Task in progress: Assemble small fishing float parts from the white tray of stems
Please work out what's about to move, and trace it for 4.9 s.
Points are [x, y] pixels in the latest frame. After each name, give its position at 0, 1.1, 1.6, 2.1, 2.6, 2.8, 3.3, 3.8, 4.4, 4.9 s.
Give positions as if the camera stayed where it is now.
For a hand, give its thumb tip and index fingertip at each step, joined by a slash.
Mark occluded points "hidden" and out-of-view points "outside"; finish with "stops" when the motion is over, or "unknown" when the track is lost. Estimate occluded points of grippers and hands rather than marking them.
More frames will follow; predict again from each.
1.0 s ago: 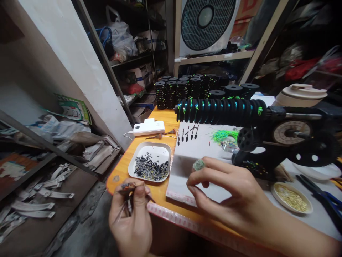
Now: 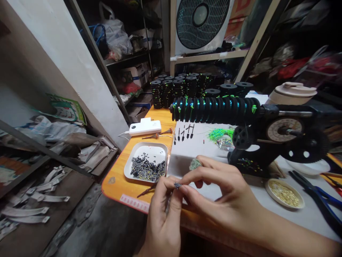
bundle of black beads on wires: [176, 187] [160, 185] [149, 197] [167, 185] [173, 188] [160, 190] [162, 201] [167, 196] [139, 225] [143, 251]
left hand: [177, 185]/[182, 194] [164, 187]/[161, 207] [153, 191]/[159, 205] [172, 189]/[171, 201] [174, 191]/[173, 204] [165, 191]/[165, 207] [159, 199]/[163, 213] [165, 196]/[170, 210] [148, 222]/[153, 224] [148, 241]/[149, 243]
right hand: [186, 183]/[181, 188] [185, 183]/[180, 190] [187, 189]/[184, 199] [185, 183]/[180, 191] [186, 188]/[183, 197] [186, 189]/[180, 198] [182, 198]/[181, 205] [183, 195]/[176, 202] [189, 196]/[182, 201] [182, 221]/[166, 219]

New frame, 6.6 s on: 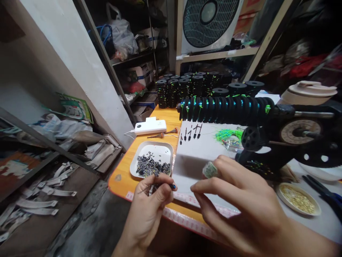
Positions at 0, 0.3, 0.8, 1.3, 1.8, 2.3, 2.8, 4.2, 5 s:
bundle of black beads on wires: [156, 176] [148, 185] [149, 186] [157, 184] [162, 184] [168, 188] [147, 193] [163, 186] [151, 183]
small black float seat: [173, 187] [171, 200] [174, 201] [175, 198] [188, 174] [199, 153] [208, 144] stops
left hand: [171, 186]/[168, 185] [174, 199]/[165, 197] [177, 198]/[165, 200] [182, 198]/[175, 194] [175, 188]/[172, 204] [183, 192]/[179, 195] [163, 190]/[166, 197] [165, 190]/[168, 204] [152, 184]/[155, 193]
right hand: [204, 188]/[198, 198] [202, 196]/[197, 211] [202, 195]/[196, 208] [201, 210]/[181, 191] [194, 201]/[190, 200] [213, 152]/[195, 147] [192, 216]/[186, 224] [190, 183]/[185, 189] [201, 180]/[195, 187]

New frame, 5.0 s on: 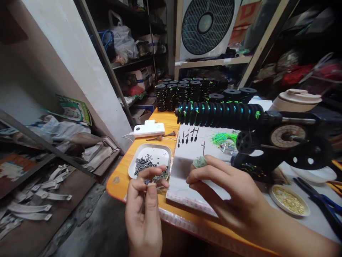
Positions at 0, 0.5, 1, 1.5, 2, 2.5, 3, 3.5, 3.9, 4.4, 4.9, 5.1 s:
bundle of black beads on wires: [149, 183] [159, 179] [157, 177] [194, 142] [168, 195] [135, 199] [161, 186] [172, 185] [158, 185] [160, 189] [174, 190] [170, 188]
bundle of orange-tipped dark stems: hidden hidden hidden [146, 199] [146, 199] [146, 199] [176, 186] [188, 184] [166, 184] [173, 188] [184, 185] [177, 185]
left hand: [150, 184]/[153, 193] [176, 187]/[178, 196] [174, 181]/[174, 179] [222, 135]/[218, 138] [183, 200]/[176, 209] [154, 194]/[154, 191] [175, 191]/[167, 195] [191, 188]/[181, 187] [174, 184]/[171, 189] [178, 190]/[172, 194] [193, 190]/[185, 190] [188, 189]/[183, 196]
right hand: [197, 180]/[191, 187] [201, 182]/[191, 186] [218, 143]/[213, 140] [218, 196]/[221, 216] [235, 203]/[207, 190] [196, 191]/[190, 194] [194, 190]/[187, 192] [199, 184]/[195, 188] [201, 182]/[194, 184] [198, 190]/[190, 192] [199, 188]/[195, 194] [197, 190]/[195, 198]

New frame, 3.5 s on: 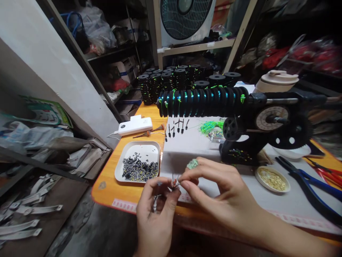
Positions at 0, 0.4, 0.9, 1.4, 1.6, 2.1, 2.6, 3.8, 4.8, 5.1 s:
bundle of black beads on wires: [159, 186] [144, 188] [145, 192] [161, 191] [155, 191] [157, 197] [155, 199] [154, 197] [128, 196] [132, 157]
bundle of orange-tipped dark stems: [173, 184] [150, 188] [156, 192] [168, 187] [160, 189] [163, 193] [158, 192] [158, 193] [139, 188] [127, 168]
left hand: [178, 186]/[169, 185] [160, 185]/[159, 189] [164, 192]/[159, 195] [180, 190]/[173, 188] [174, 189]/[171, 195] [178, 193]/[173, 195] [171, 190]/[171, 197] [169, 196]/[172, 204] [144, 185]/[142, 176] [138, 156]/[141, 160]
right hand: [186, 181]/[182, 186] [188, 178]/[181, 182] [185, 188]/[177, 192] [186, 186]/[183, 193] [185, 188]/[183, 197] [187, 188]/[182, 196] [190, 191]/[182, 198] [182, 213]/[179, 195] [184, 190]/[183, 200] [183, 189]/[182, 197]

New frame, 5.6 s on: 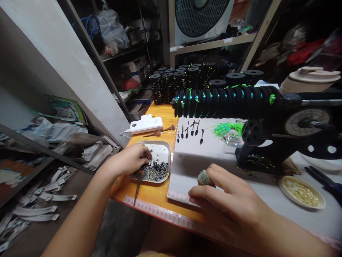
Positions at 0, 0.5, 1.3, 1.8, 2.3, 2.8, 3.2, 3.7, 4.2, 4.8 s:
bundle of black beads on wires: [144, 154] [146, 146] [172, 195] [148, 192] [192, 192] [170, 190] [171, 191] [183, 191] [132, 192] [158, 202]
left hand: [148, 158]/[153, 163] [150, 155]/[152, 155] [196, 190]/[184, 190] [160, 190]/[156, 187] [194, 195]/[197, 203] [173, 193]/[177, 204] [172, 195]/[175, 206] [184, 195]/[187, 205] [139, 190]/[138, 200] [155, 198]/[161, 195]
right hand: [196, 199]/[194, 202] [201, 188]/[195, 195] [210, 201]/[217, 210] [205, 192]/[202, 198] [202, 192]/[197, 194] [206, 188]/[198, 194] [198, 205]/[197, 201] [199, 208]/[191, 202] [212, 197]/[206, 207] [206, 198]/[201, 207]

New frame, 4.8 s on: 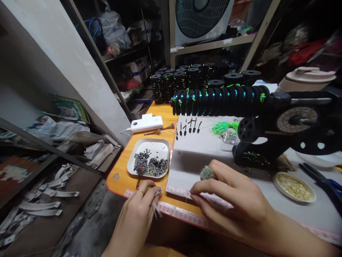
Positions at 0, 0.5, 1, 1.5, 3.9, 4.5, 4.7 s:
bundle of black beads on wires: [157, 196] [158, 195] [163, 176] [167, 174] [153, 186] [191, 181] [192, 184]
left hand: [154, 192]/[160, 190] [151, 193]/[160, 189] [182, 179]/[174, 185] [191, 180]/[182, 186] [170, 180]/[171, 181] [195, 182]/[199, 192] [195, 183]/[197, 193]
right hand: [200, 189]/[195, 197] [199, 186]/[193, 192] [202, 194]/[203, 203] [204, 194]/[216, 202] [196, 208]/[185, 205] [199, 178]/[196, 184] [201, 181]/[200, 189]

